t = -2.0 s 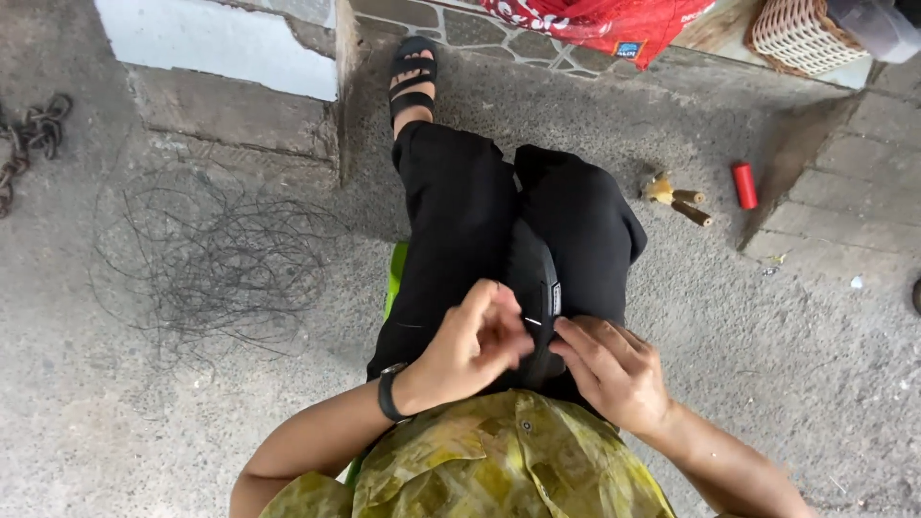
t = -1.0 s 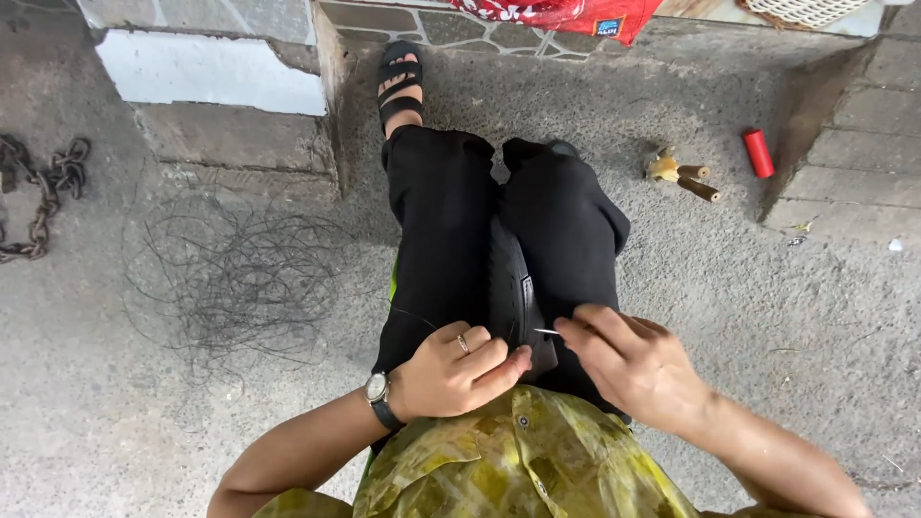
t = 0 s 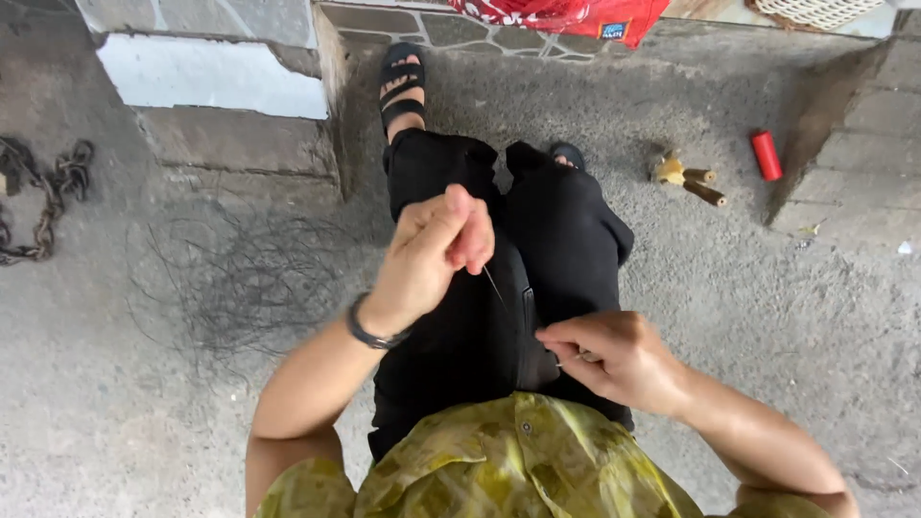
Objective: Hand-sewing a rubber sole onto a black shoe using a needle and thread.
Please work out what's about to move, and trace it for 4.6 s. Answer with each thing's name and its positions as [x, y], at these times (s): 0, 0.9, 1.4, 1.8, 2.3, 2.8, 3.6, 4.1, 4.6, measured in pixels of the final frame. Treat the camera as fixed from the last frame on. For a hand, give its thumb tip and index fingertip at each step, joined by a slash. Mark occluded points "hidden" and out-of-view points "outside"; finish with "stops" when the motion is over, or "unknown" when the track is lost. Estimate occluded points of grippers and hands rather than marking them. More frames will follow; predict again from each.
wooden-handled stitching awl: [583, 354] [542, 327] [552, 339] [560, 350] [591, 378] [561, 321] [530, 314] [530, 325] [566, 379]
black sewing thread: [494, 283] hidden hidden [420, 328] hidden hidden hidden hidden hidden
left hand: [457, 186]/[473, 254] [524, 355]/[491, 329] [518, 338]/[513, 328] [525, 366]/[529, 369] [517, 359]/[498, 364] [463, 182]/[468, 193] [532, 336]/[516, 281] [498, 334]/[485, 325] [537, 352]/[552, 342]
right hand: [554, 345]/[543, 335] [558, 335]/[539, 318] [609, 344]/[563, 319] [584, 359]/[560, 345] [573, 364]/[561, 346] [567, 336]/[553, 311] [561, 314]/[529, 303] [537, 343]/[539, 319] [607, 380]/[567, 356]

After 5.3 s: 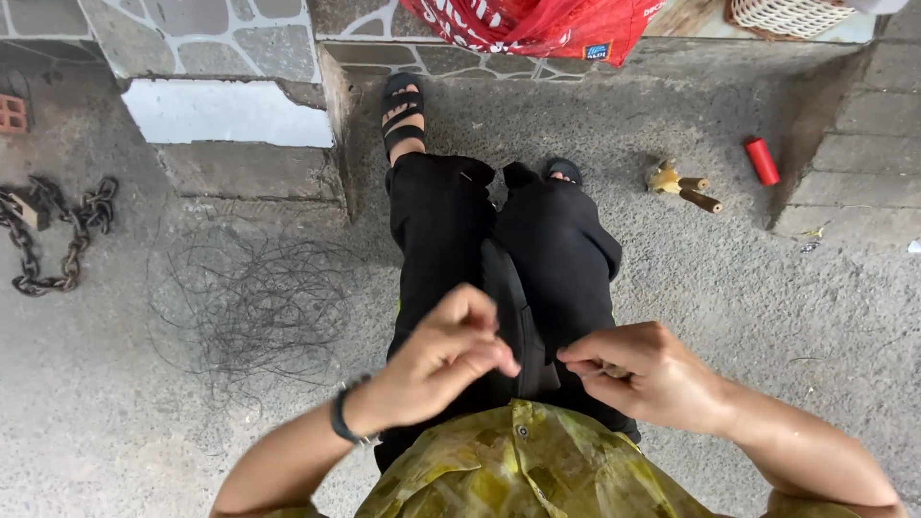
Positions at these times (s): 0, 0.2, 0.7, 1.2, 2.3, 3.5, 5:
wooden-handled stitching awl: [607, 370] [581, 338] [564, 315] [525, 326] [530, 331] [534, 341] [516, 341]
left hand: [498, 356]/[515, 366] [466, 223]/[485, 286] [516, 353]/[498, 282] [526, 362]/[507, 299] [501, 353]/[494, 328] [413, 366]/[428, 389] [483, 337]/[468, 318]
right hand: [574, 369]/[561, 357] [556, 338]/[540, 344] [582, 319]/[535, 315] [549, 336]/[527, 320] [539, 341]/[526, 329] [516, 374]/[511, 363] [523, 352]/[515, 339]

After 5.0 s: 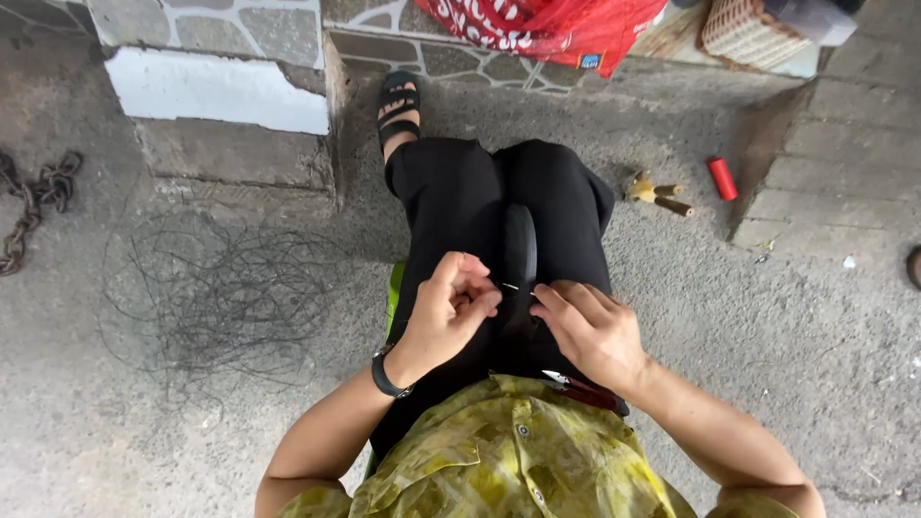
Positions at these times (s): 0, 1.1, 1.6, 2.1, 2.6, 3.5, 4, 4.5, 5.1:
black rubber-soled shoe: [520, 266] [520, 266] [520, 266] [520, 266] [520, 266] [518, 255] [513, 257] [519, 253] [518, 245]
wooden-handled stitching awl: [534, 294] [547, 301] [547, 345] [541, 323] [544, 314] [583, 313] [562, 282] [556, 278] [532, 280]
black sewing thread: hidden [426, 297] [424, 297] [422, 296] hidden hidden [473, 267] [426, 256] [427, 257]
left hand: [497, 294]/[485, 274] [521, 310]/[508, 321] [517, 311]/[502, 324] [518, 313]/[503, 327] [512, 308]/[496, 319] [517, 304]/[501, 285] [424, 220]/[411, 213] [519, 296]/[515, 256] [519, 300]/[509, 259]
right hand: [539, 306]/[534, 291] [567, 311]/[546, 302] [576, 341]/[556, 333] [570, 329]/[551, 318] [551, 307]/[543, 298] [557, 313]/[545, 309] [572, 285]/[538, 273] [585, 278]/[546, 273] [555, 286]/[532, 276]

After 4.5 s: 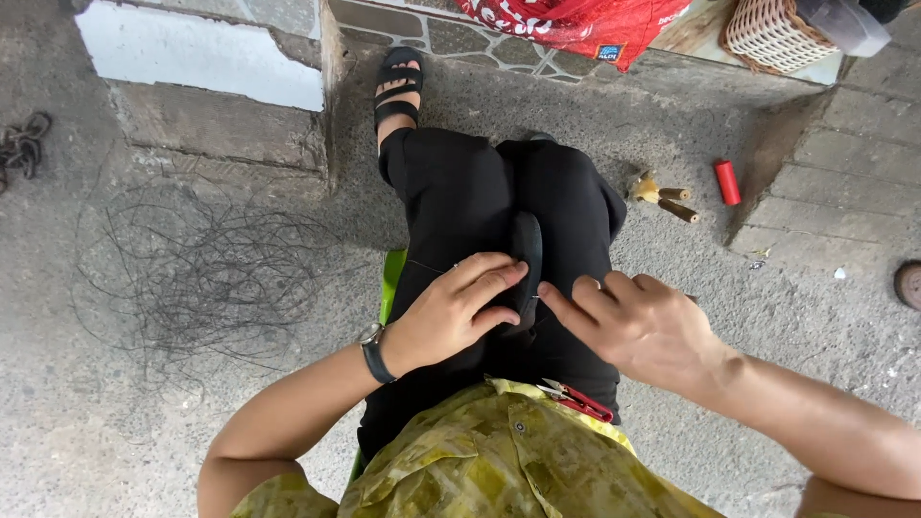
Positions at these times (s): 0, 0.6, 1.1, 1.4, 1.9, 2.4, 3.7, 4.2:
wooden-handled stitching awl: [564, 298] [538, 297] [572, 294] [532, 299] [573, 304] [563, 319] [599, 313] [575, 315]
black sewing thread: [427, 266] [428, 266] [416, 267] [451, 281] [509, 304] [421, 308] [532, 225] hidden
left hand: [524, 315]/[523, 273] [524, 318]/[517, 275] [517, 320]/[517, 274] [507, 322]/[493, 299] [505, 322]/[503, 293] [520, 328]/[526, 327] [534, 98]/[544, 170] [523, 314]/[540, 246]
right hand: [595, 301]/[554, 291] [562, 305]/[538, 292] [589, 303]/[547, 297] [548, 311]/[533, 294] [568, 305]/[539, 296] [585, 333]/[566, 316] [563, 299]/[550, 293] [586, 324]/[549, 300]

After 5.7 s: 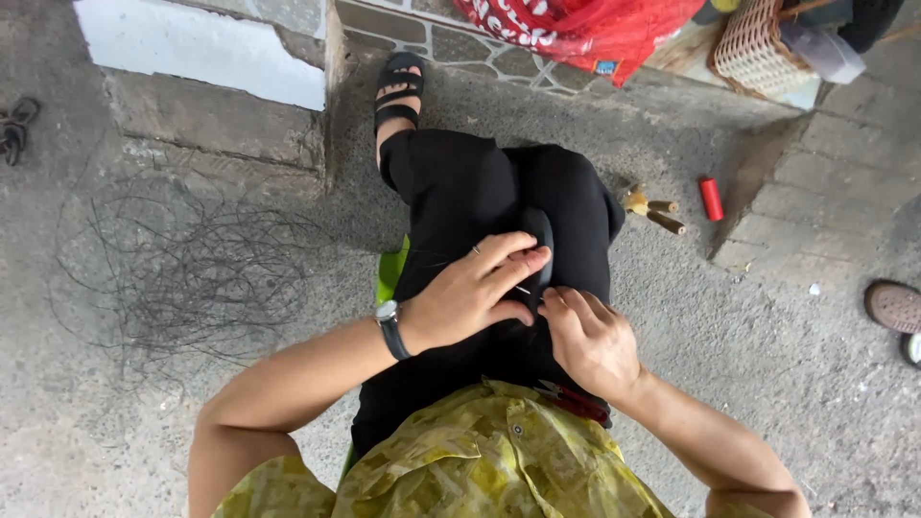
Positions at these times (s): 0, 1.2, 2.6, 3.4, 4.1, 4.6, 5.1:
black rubber-soled shoe: [537, 259] [532, 268] [532, 257] [537, 276] stops
wooden-handled stitching awl: [541, 298] hidden [590, 342] [550, 362] [588, 364] [585, 378] hidden
red thread snips: [574, 400] [574, 400] [574, 400] [574, 400] [574, 400] [572, 397] [629, 408]
black sewing thread: hidden [429, 305] [559, 318] [521, 311] [531, 316] [471, 271] [477, 283]
left hand: [540, 319]/[546, 252] [532, 320]/[544, 299] [554, 309]/[549, 310] [536, 327]/[522, 288] [505, 311]/[506, 295] [409, 230]/[408, 216] [544, 321]/[548, 318]
right hand: [547, 309]/[544, 290] [622, 365]/[577, 340] [567, 331]/[568, 333] [543, 360]/[541, 348] [565, 353]/[551, 334] [571, 395]/[576, 360] [626, 403]/[614, 387]

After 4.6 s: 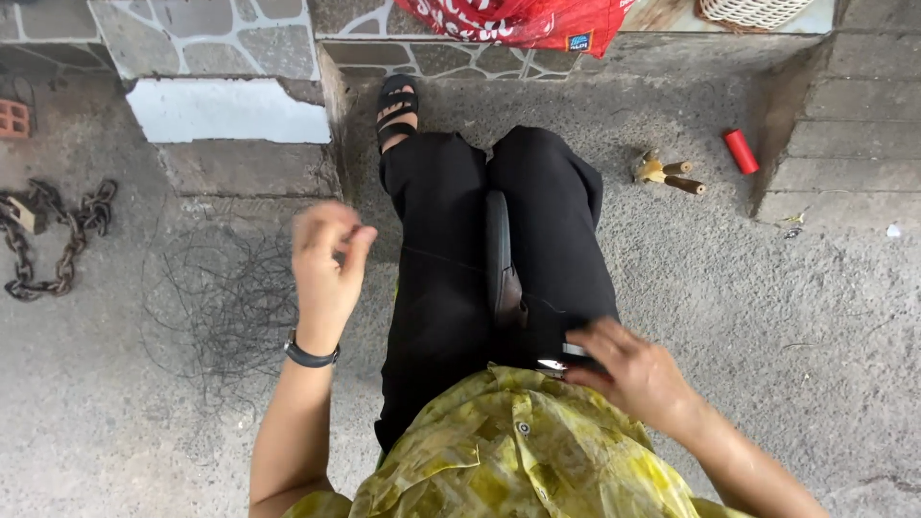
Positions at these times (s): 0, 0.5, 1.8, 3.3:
black rubber-soled shoe: [502, 259] [502, 259] [502, 259] [809, 254]
wooden-handled stitching awl: [578, 350] hidden [590, 281] [846, 361]
red thread snips: [567, 370] [612, 370] [507, 289] outside
left hand: [375, 230]/[370, 217] [507, 294]/[510, 290] [466, 286]/[455, 266] [343, 266]/[340, 257]
right hand: [568, 369]/[566, 332] [612, 367]/[595, 352] [511, 282]/[506, 267] [883, 305]/[913, 327]

